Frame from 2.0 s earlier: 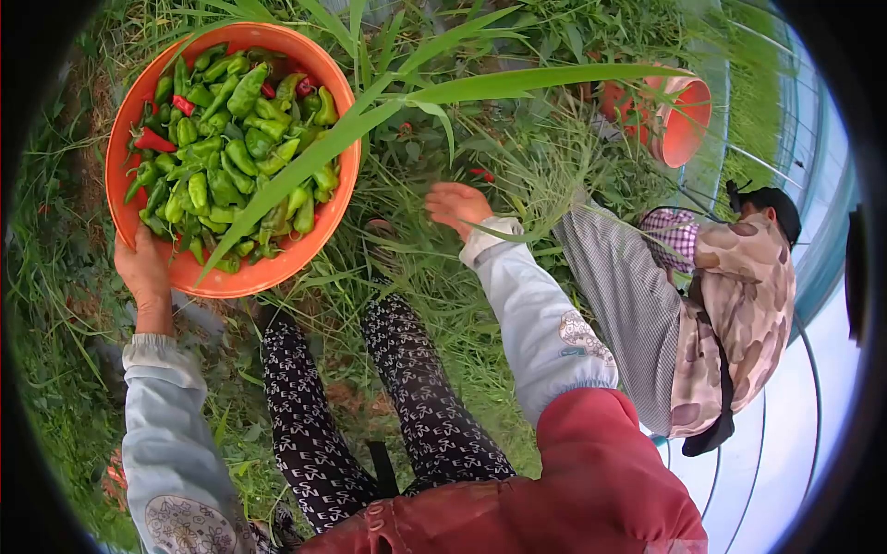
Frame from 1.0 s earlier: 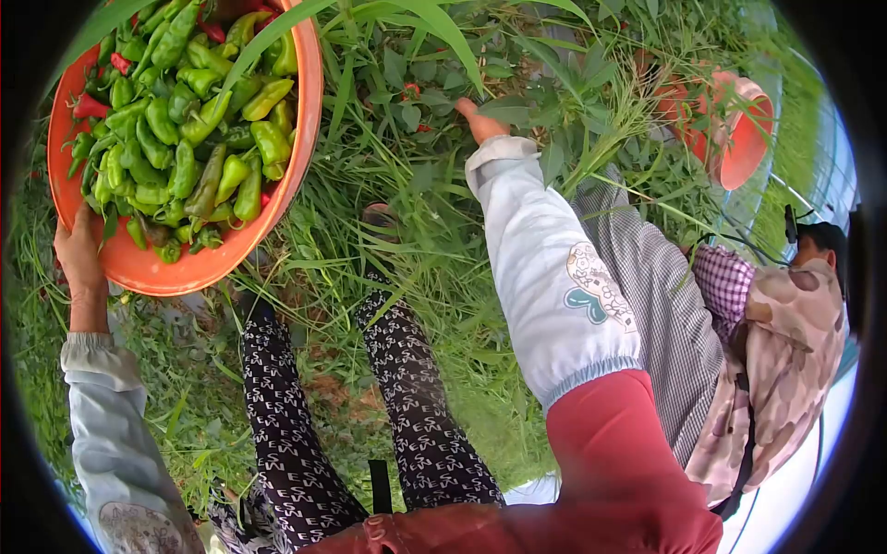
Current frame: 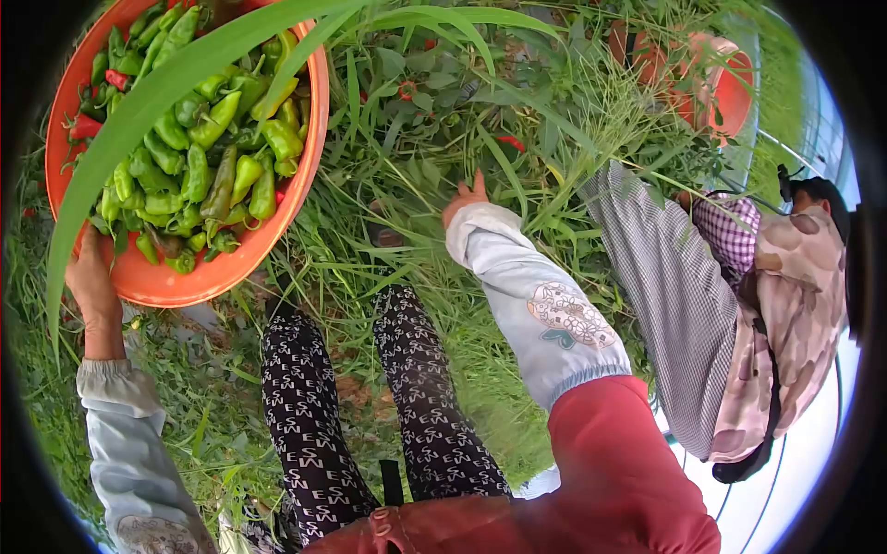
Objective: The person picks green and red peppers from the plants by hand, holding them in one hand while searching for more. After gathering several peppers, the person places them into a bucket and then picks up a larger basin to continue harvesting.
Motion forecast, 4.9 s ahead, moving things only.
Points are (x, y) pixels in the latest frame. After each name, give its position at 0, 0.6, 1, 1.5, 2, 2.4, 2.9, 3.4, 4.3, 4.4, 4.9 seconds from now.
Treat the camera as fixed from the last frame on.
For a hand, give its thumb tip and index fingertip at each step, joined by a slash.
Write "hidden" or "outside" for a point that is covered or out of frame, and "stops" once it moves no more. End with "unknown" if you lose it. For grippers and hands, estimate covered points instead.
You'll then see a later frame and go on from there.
green pepper: hidden hidden hidden hidden hidden hidden hidden hidden (460, 212) (458, 218) (443, 255)
left hand: (88, 223)/(90, 211) (74, 245)/(70, 222) (87, 230)/(90, 214) (256, 297)/(262, 275) (353, 235)/(354, 227) (363, 227)/(368, 217) (376, 179)/(373, 163) (366, 179)/(364, 163) (410, 229)/(398, 204) (403, 224)/(392, 193) (433, 244)/(423, 232)
right hand: (457, 218)/(454, 214) (418, 154)/(412, 127) (420, 226)/(411, 191) (408, 292)/(396, 248) (450, 185)/(439, 171) (423, 179)/(424, 168) (425, 210)/(435, 202) (440, 248)/(434, 248) (464, 199)/(460, 193) (454, 206)/(451, 198) (432, 260)/(435, 227)

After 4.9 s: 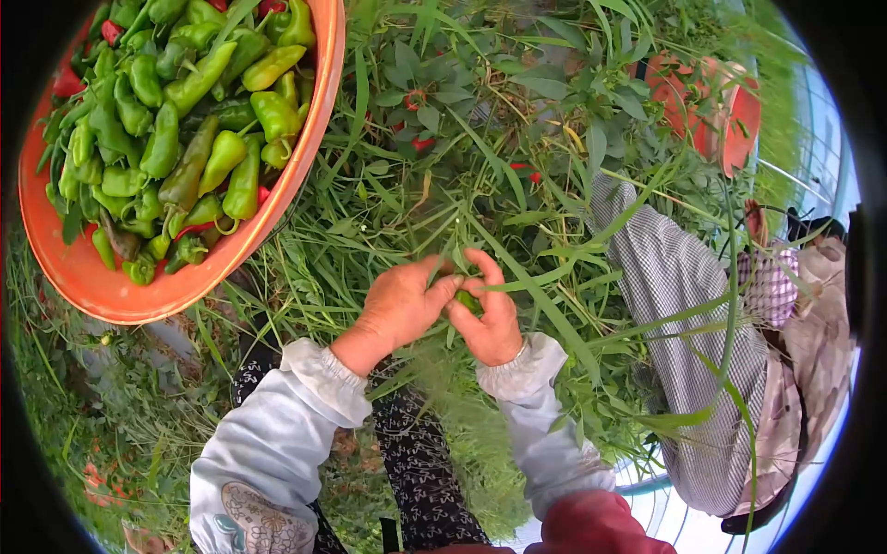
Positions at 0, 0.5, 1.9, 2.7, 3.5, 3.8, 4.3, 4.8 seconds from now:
green pepper: (468, 301) (470, 313) hidden hidden (420, 324) (434, 332) (438, 339) (440, 339)
red pepper: (528, 172) (528, 172) (528, 172) (528, 172) (528, 172) (528, 172) (538, 160) (543, 207)
left hand: (459, 287)/(445, 272) (406, 275)/(395, 258) (464, 383)/(463, 359) (486, 379)/(487, 353) (447, 323)/(441, 301) (461, 334)/(459, 320) (462, 337)/(461, 325) unknown
right hand: (454, 306)/(461, 267) (455, 305)/(460, 267) (495, 153)/(480, 140) (488, 161)/(493, 158) (515, 298)/(492, 276) (521, 192)/(522, 185) (537, 161)/(541, 158) (550, 196)/(541, 190)

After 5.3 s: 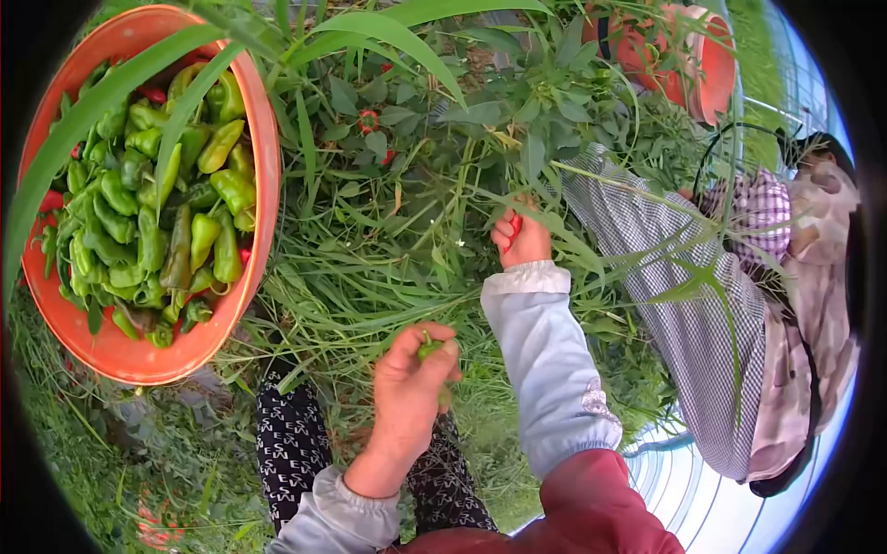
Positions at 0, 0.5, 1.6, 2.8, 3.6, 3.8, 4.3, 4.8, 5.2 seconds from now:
red pepper: (514, 224) (479, 224) hidden (407, 369) (386, 377) (394, 374) (409, 367) (425, 358) (422, 356)
right hand: (523, 199)/(516, 202) (512, 178)/(500, 171) (483, 146)/(480, 146) (445, 320)/(409, 313) (434, 172)/(434, 161) (458, 186)/(457, 171) (446, 139)/(448, 137) (411, 143)/(414, 127) (423, 172)/(435, 144)

